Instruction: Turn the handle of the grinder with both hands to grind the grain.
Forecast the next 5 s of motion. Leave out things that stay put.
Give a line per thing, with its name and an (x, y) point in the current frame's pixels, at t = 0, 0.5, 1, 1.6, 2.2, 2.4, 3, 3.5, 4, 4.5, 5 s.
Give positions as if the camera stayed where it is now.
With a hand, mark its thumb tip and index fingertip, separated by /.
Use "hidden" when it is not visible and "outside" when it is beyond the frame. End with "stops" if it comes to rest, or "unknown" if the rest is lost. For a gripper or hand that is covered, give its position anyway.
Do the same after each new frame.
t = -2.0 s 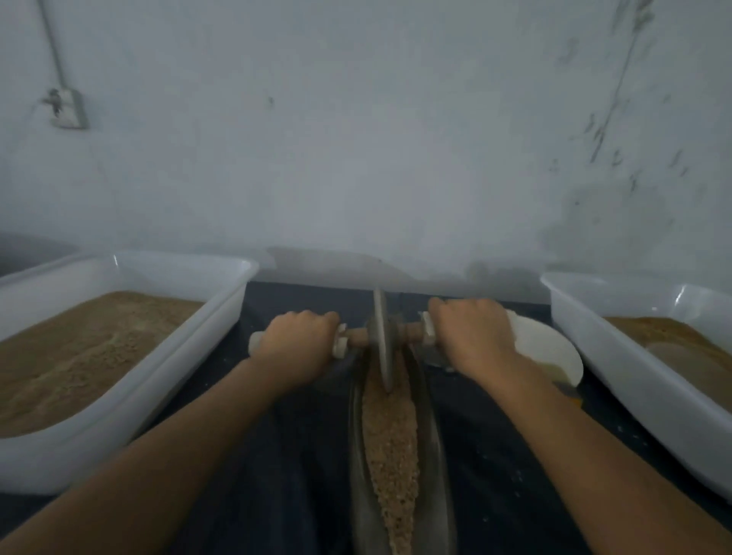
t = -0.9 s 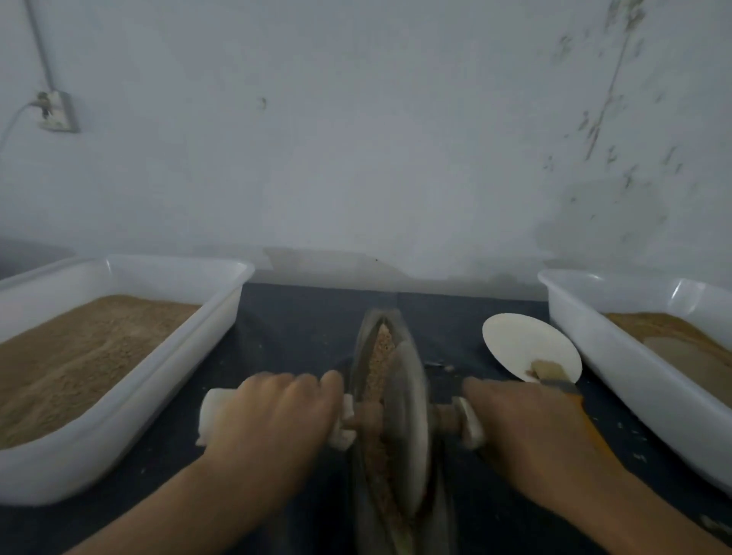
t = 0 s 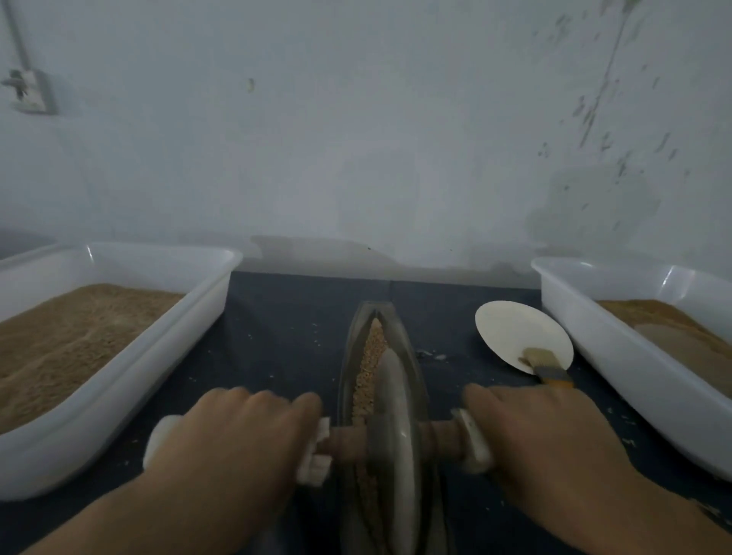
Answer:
metal grinding wheel with wooden axle handle: (397, 444) (384, 325) (383, 322) (398, 448) (384, 359) (417, 449) (387, 360) (388, 382) (406, 436) (374, 337) (393, 439)
left hand: (312, 458)/(304, 437) (325, 326)/(324, 313) (323, 324)/(320, 310) (301, 463)/(299, 438) (325, 361)/(322, 347) (280, 478)/(300, 438) (323, 360)/(320, 346) (320, 384)/(316, 368) (304, 464)/(312, 422) (326, 342)/(318, 331) (314, 439)/(307, 420)
right hand: (505, 497)/(490, 443) (433, 335)/(440, 320) (435, 327)/(442, 315) (473, 455)/(478, 430) (438, 365)/(444, 350) (505, 503)/(505, 454) (441, 370)/(447, 353) (458, 393)/(460, 380) (479, 457)/(481, 428) (438, 331)/(437, 322) (489, 469)/(484, 444)

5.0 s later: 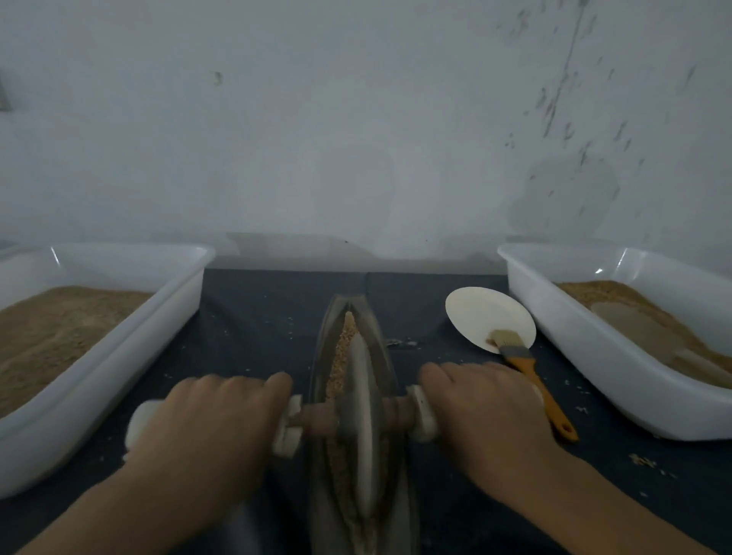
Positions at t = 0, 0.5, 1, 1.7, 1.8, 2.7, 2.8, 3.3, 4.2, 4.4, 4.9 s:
metal grinding wheel with wooden axle handle: (363, 418) (365, 372) (348, 338) (358, 379) (350, 339) (348, 320) (353, 330) (356, 388) (355, 339) (354, 323) (358, 384)
left hand: (287, 422)/(278, 404) (297, 373)/(299, 353) (293, 341)/(286, 328) (282, 381)/(276, 365) (290, 342)/(283, 328) (294, 329)/(284, 314) (289, 335)/(284, 320) (279, 397)/(272, 379) (288, 342)/(282, 330) (291, 328)/(285, 315) (269, 402)/(258, 389)
right hand: (453, 440)/(446, 416) (418, 385)/(424, 369) (424, 347)/(421, 327) (430, 391)/(430, 370) (414, 340)/(417, 325) (408, 315)/(406, 300) (406, 330)/(409, 314) (439, 406)/(433, 382) (416, 337)/(420, 324) (409, 326)/(415, 313) (449, 397)/(449, 380)

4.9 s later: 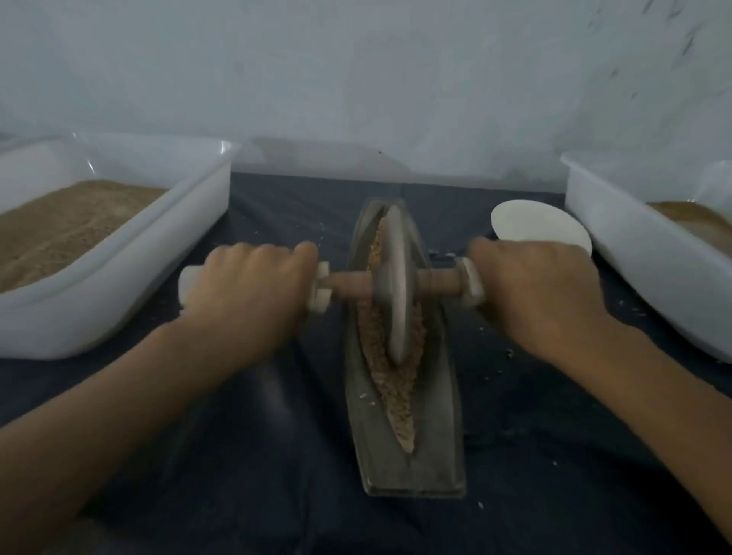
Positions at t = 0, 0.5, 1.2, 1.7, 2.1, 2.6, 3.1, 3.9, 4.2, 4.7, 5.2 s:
metal grinding wheel with wooden axle handle: (396, 284) (410, 287) (397, 235) (401, 274) (396, 275) (395, 248) (400, 321) (401, 325) (392, 251) (408, 322) (394, 227)
left hand: (304, 295)/(292, 279) (300, 287)/(296, 269) (325, 235)/(316, 222) (305, 275)/(296, 262) (311, 286)/(296, 269) (317, 248)/(308, 233) (275, 351)/(265, 327) (290, 336)/(272, 323) (320, 249)/(314, 233) (317, 335)/(300, 307) (324, 228)/(319, 214)
right hand: (491, 305)/(497, 285) (487, 311)/(505, 296) (460, 236)/(473, 227) (477, 287)/(493, 273) (484, 286)/(496, 267) (462, 253)/(476, 243) (526, 340)/(529, 313) (537, 354)/(534, 326) (464, 257)/(471, 244) (503, 361)/(510, 309) (447, 226)/(453, 214)

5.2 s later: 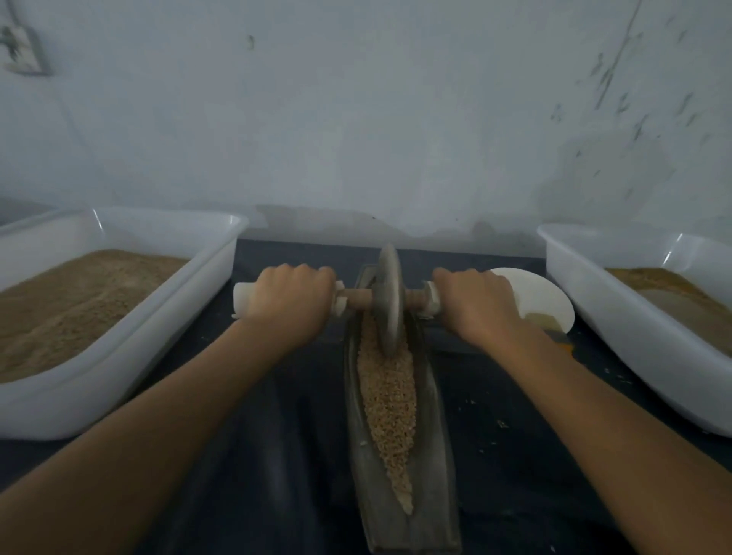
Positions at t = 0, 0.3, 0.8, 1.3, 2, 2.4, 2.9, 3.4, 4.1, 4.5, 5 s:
metal grinding wheel with wooden axle handle: (389, 299) (408, 395) (385, 291) (408, 396) (410, 402) (380, 294) (395, 400) (380, 325) (383, 299) (405, 393) (384, 324)
left hand: (323, 299)/(319, 288) (289, 428)/(288, 394) (323, 294)/(316, 283) (294, 407)/(285, 383) (292, 418)/(278, 395) (320, 297)/(312, 285) (278, 422)/(268, 404) (315, 331)/(303, 319) (315, 300)/(310, 291) (306, 391)/(296, 370) (317, 333)/(314, 321)
right hand: (438, 297)/(443, 286) (491, 439)/(495, 394) (441, 295)/(445, 281) (488, 434)/(490, 390) (508, 449)/(504, 401) (446, 296)/(446, 282) (506, 429)/(499, 400) (458, 337)/(454, 316) (439, 296)/(436, 284) (454, 412)/(471, 379) (443, 342)/(441, 321)

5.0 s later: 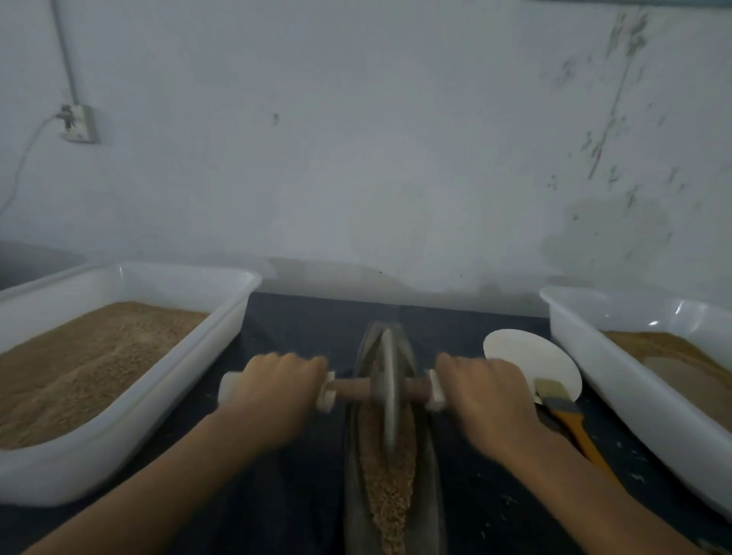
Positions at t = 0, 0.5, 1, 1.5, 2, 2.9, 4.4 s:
metal grinding wheel with wooden axle handle: (389, 389) (388, 391) (405, 481) (397, 370) (400, 462) (394, 398) (399, 448)
left hand: (321, 396)/(320, 384) (325, 394)/(324, 379) (326, 488)/(313, 473) (334, 365)/(332, 352) (318, 462)/(314, 447) (328, 392)/(326, 375) (321, 442)/(321, 419)
right hand: (448, 409)/(446, 388) (461, 409)/(462, 392) (456, 473)/(452, 443) (430, 373)/(439, 361) (545, 507)/(533, 477) (458, 413)/(464, 393) (487, 503)/(483, 462)

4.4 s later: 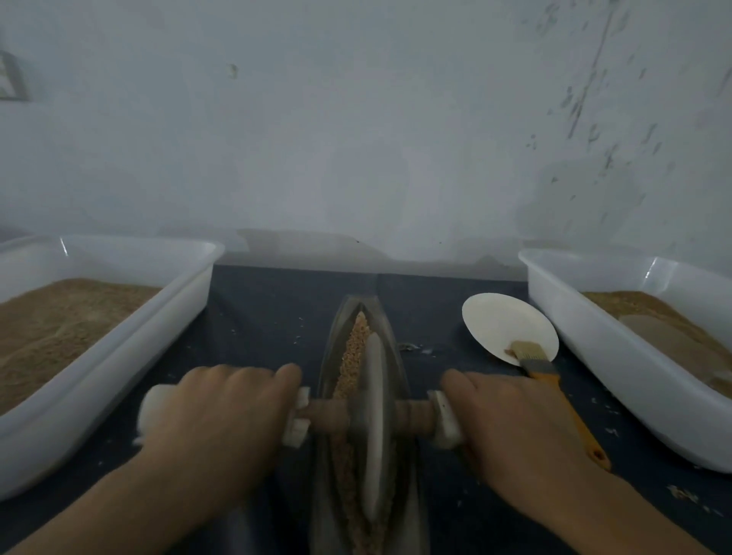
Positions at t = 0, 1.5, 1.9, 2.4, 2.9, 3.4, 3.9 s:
metal grinding wheel with wooden axle handle: (374, 418) (371, 452) (368, 327) (379, 451) (359, 375) (362, 346) (403, 458)
left hand: (290, 417)/(288, 393) (285, 465)/(267, 444) (301, 325)/(297, 314) (265, 460)/(264, 432) (292, 386)/(278, 375) (298, 352)/(289, 345) (231, 486)/(254, 445)
right hand: (465, 466)/(461, 426) (461, 468)/(473, 431) (428, 332)/(430, 314) (470, 485)/(469, 437) (450, 392)/(447, 369) (420, 348)/(427, 331) (455, 493)/(493, 464)

